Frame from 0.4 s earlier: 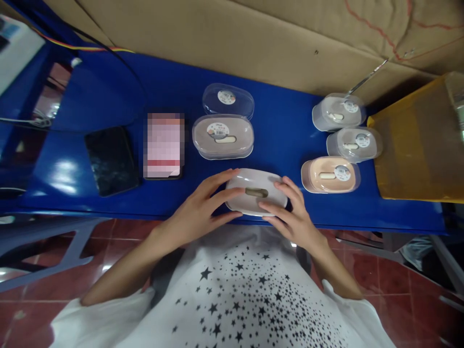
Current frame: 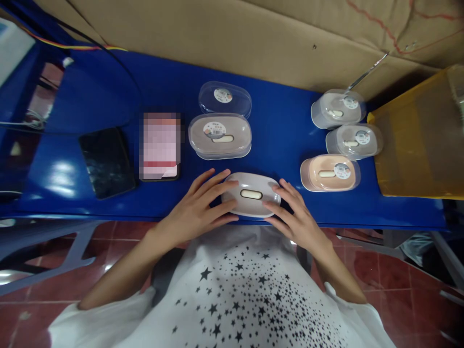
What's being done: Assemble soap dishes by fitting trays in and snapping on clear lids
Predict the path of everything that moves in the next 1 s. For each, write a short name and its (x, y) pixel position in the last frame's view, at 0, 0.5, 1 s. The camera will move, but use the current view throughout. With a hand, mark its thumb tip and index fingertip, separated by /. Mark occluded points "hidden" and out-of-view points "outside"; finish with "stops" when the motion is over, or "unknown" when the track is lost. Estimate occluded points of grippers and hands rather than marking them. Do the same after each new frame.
clear oval lid with round sticker: (225, 100) (225, 100) (244, 102)
right hand: (269, 218)/(261, 205) (276, 188)/(265, 172) (249, 129)/(247, 102)

